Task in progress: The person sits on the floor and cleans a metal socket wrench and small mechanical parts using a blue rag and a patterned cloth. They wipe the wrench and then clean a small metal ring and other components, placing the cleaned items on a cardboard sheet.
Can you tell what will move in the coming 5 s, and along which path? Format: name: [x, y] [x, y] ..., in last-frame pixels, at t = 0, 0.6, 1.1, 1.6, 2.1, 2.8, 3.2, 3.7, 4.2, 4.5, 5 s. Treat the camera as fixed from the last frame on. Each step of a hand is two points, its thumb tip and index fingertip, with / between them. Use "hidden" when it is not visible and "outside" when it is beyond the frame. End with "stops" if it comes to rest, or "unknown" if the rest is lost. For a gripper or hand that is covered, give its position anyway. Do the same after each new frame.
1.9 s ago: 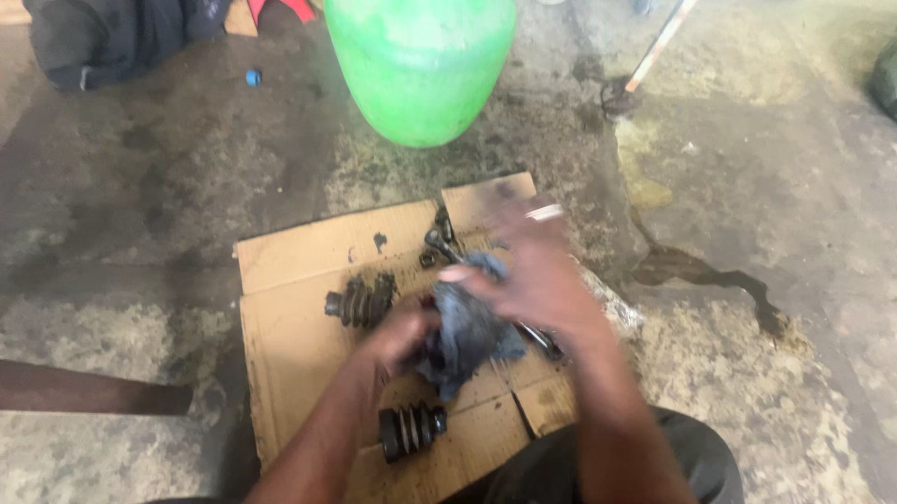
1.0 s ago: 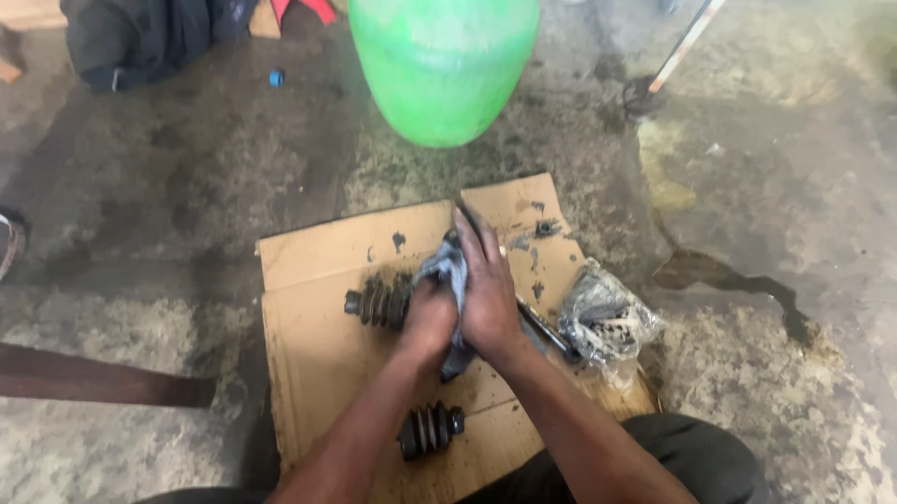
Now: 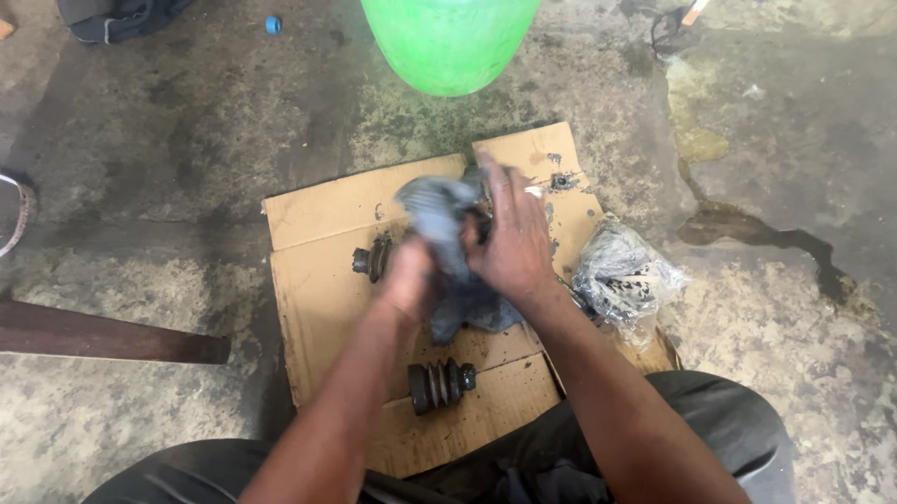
blue-grey rag: [448, 245] [460, 253] [425, 252] [406, 230] [434, 217] [379, 180] [404, 209] [436, 209] [443, 241] [444, 262] [459, 232]
long metal socket wrench shaft: [577, 301] [577, 301] [514, 242] [515, 221] [399, 189] [399, 236] [409, 262] [454, 222] [469, 217] [467, 225] [475, 202]
left hand: [436, 215]/[463, 214] [410, 208]/[446, 208] [393, 222]/[423, 223] [382, 203]/[405, 197] [432, 226]/[449, 228] [389, 194]/[402, 177] [378, 205]/[390, 209] [441, 213]/[441, 194] [461, 253]/[460, 236] [459, 259]/[464, 232] [467, 286]/[473, 280]
right hand: [475, 222]/[485, 147] [484, 221]/[484, 209] [533, 267]/[542, 251] [526, 235]/[538, 234] [452, 251]/[442, 252] [439, 256]/[415, 274] [428, 248]/[444, 196] [497, 206]/[490, 212] [474, 244]/[464, 210] [469, 261]/[460, 224] [486, 217]/[473, 208]

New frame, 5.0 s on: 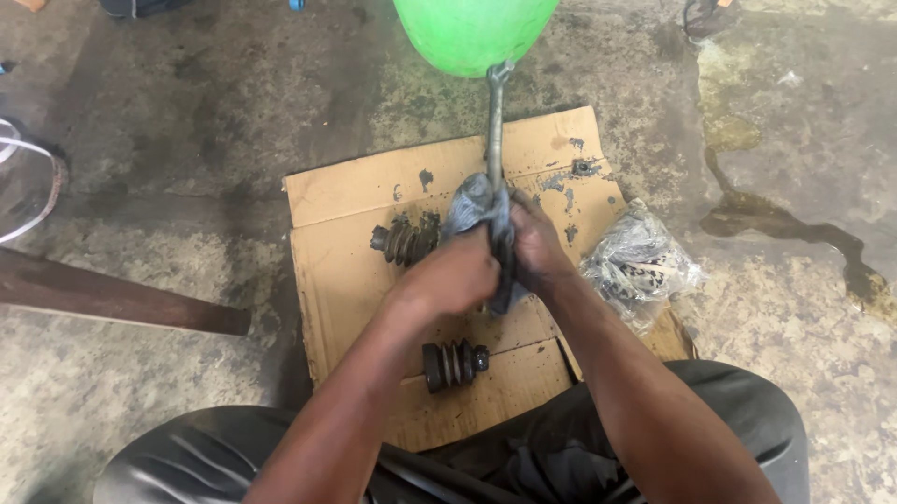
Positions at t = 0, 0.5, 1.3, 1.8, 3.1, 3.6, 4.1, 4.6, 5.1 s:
blue-grey rag: [476, 213] [453, 228] [490, 281] [431, 261] [506, 224] [505, 233] [554, 145] [608, 230] [540, 188]
long metal socket wrench shaft: [495, 182] [411, 156] [357, 168] [287, 167] [290, 183] [333, 168] [510, 190] [498, 224] [481, 214]
left hand: [483, 267]/[489, 261] [403, 143]/[426, 133] [300, 137]/[341, 152] [213, 146]/[256, 153] [247, 149]/[311, 191] [329, 129]/[354, 189] [502, 207]/[503, 215] [528, 223]/[495, 224] [509, 213]/[480, 217]
right hand: [504, 198]/[491, 189] [440, 223]/[459, 199] [490, 205]/[488, 199] [450, 233]/[432, 214] [504, 188]/[497, 190] [537, 158]/[522, 158] [569, 144]/[622, 70] [630, 138]/[617, 140] [565, 138]/[561, 138]

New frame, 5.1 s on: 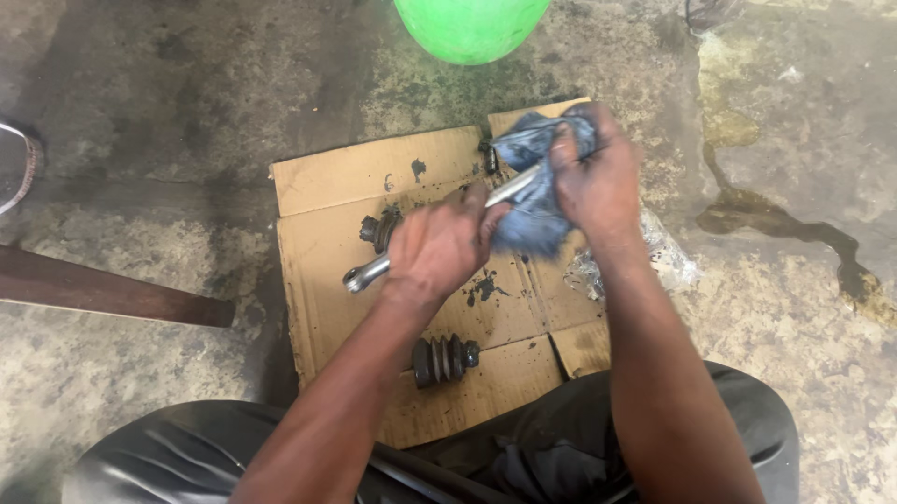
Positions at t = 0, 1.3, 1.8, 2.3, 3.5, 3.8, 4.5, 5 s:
blue-grey rag: [535, 182] [626, 167] [572, 138] [563, 252] [655, 142] [547, 164] [633, 109] [595, 211]
long metal socket wrench shaft: [474, 207] [500, 202] [496, 192] [459, 217] [444, 188] [460, 199] [480, 168] [498, 194]
left hand: [503, 207]/[473, 211] [509, 207]/[488, 211] [504, 210]/[484, 207] [496, 226]/[472, 206] [465, 192]/[459, 166] [475, 196]/[471, 171] [489, 185]/[489, 164] [506, 206]/[506, 193]
right hand: [563, 130]/[558, 130] [591, 129]/[569, 120] [589, 131]/[596, 80] [564, 188]/[563, 195] [709, 96]/[671, 115] [609, 111]/[584, 112] [683, 121]/[645, 90] [633, 136]/[623, 139]

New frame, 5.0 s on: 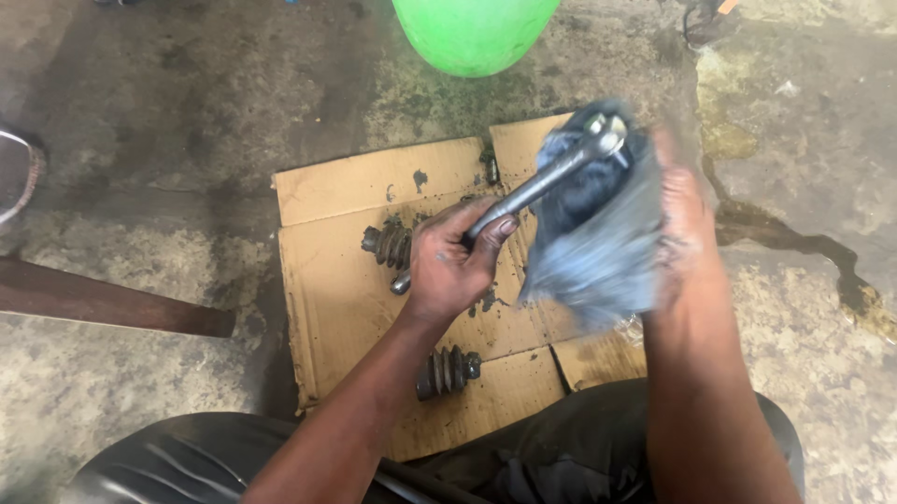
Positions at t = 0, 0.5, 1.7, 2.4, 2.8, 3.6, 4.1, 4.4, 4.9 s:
blue-grey rag: [600, 224] [568, 177] [538, 230] [471, 290] [511, 273] [491, 269] [493, 269] [488, 282] [483, 286]
long metal socket wrench shaft: [505, 207] [491, 201] [349, 139] [402, 153] [298, 151] [288, 140] [290, 143] [296, 149] [311, 156]
left hand: [512, 219]/[513, 206] [509, 212]/[504, 192] [350, 132]/[371, 134] [398, 147]/[427, 162] [246, 131]/[287, 139] [256, 139]/[300, 137] [262, 138]/[302, 139] [267, 142]/[308, 139] [289, 146]/[324, 145]
right hand: [638, 151]/[628, 154] [608, 139]/[623, 130] [611, 185]/[618, 188] [469, 239]/[471, 191] [536, 223]/[534, 233] [505, 220]/[498, 202] [516, 189]/[492, 189] [473, 216]/[475, 197] [474, 215]/[476, 208]

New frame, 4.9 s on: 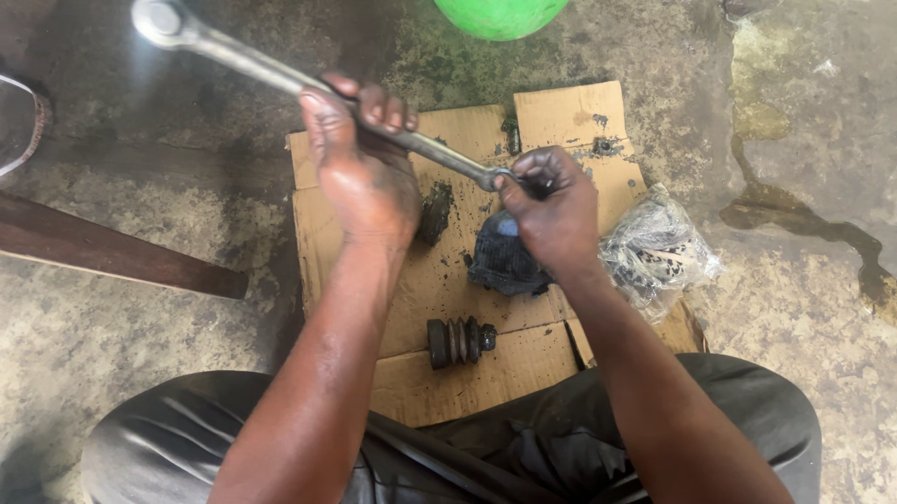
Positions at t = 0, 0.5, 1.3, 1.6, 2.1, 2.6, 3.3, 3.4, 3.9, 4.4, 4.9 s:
long metal socket wrench shaft: [336, 105] [344, 113] [359, 116] [359, 118] [396, 133] [368, 132] [349, 159] [354, 150] [353, 148] [390, 147] [346, 138]
left hand: [315, 93]/[351, 94] [325, 106]/[359, 106] [334, 113]/[373, 114] [334, 112]/[371, 111] [366, 122]/[405, 132] [337, 126]/[383, 130] [306, 104]/[357, 157] [323, 92]/[361, 155] [327, 89]/[349, 157] [404, 103]/[404, 166] [345, 79]/[362, 154]
right hand: [499, 180]/[502, 173] [502, 192]/[498, 182] [500, 201]/[501, 193] [492, 201]/[486, 193] [502, 198]/[508, 191] [486, 205]/[482, 197] [496, 198]/[498, 198] [502, 194]/[512, 193] [524, 220]/[504, 203] [504, 250]/[509, 241] [612, 142]/[612, 140]

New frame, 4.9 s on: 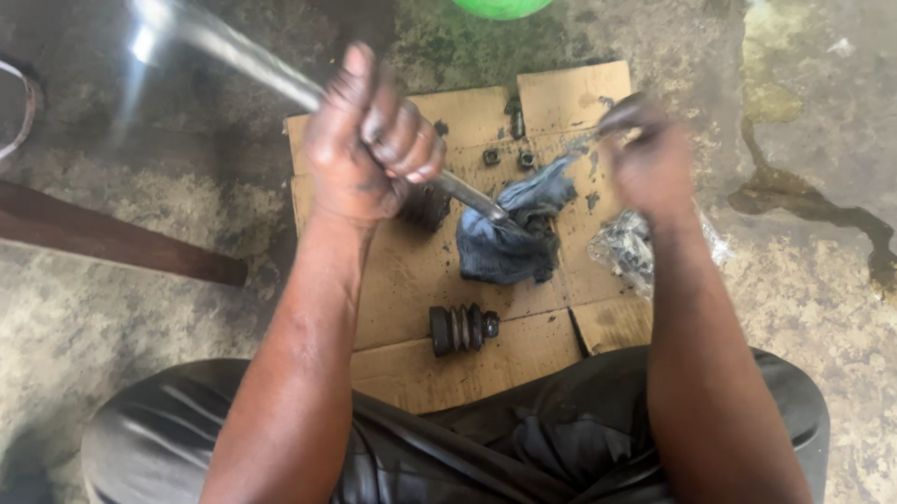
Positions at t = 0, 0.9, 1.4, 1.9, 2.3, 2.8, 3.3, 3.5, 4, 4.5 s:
blue-grey rag: [516, 227] [493, 217] [603, 231] [517, 204] [518, 196] [568, 199] [506, 195] [526, 211] [568, 234] [558, 220]
long metal socket wrench shaft: [343, 115] [297, 120] [307, 111] [355, 135] [377, 141] [358, 135] [388, 149] [388, 144] [350, 137] [348, 136]
left hand: [341, 51]/[361, 132] [232, 72]/[299, 124] [262, 49]/[306, 112] [286, 78]/[327, 122] [307, 86]/[354, 127] [261, 103]/[334, 123] [311, 93]/[383, 148] [288, 109]/[354, 147] [255, 100]/[316, 135] [260, 100]/[318, 132]
right hand: [621, 121]/[621, 119] [492, 239]/[514, 249] [654, 183]/[676, 209] [537, 228]/[553, 214] [539, 159]/[542, 146] [573, 178]/[565, 138] [534, 161]/[518, 164] [584, 128]/[556, 136] [578, 198]/[581, 194] [550, 217]/[546, 211]

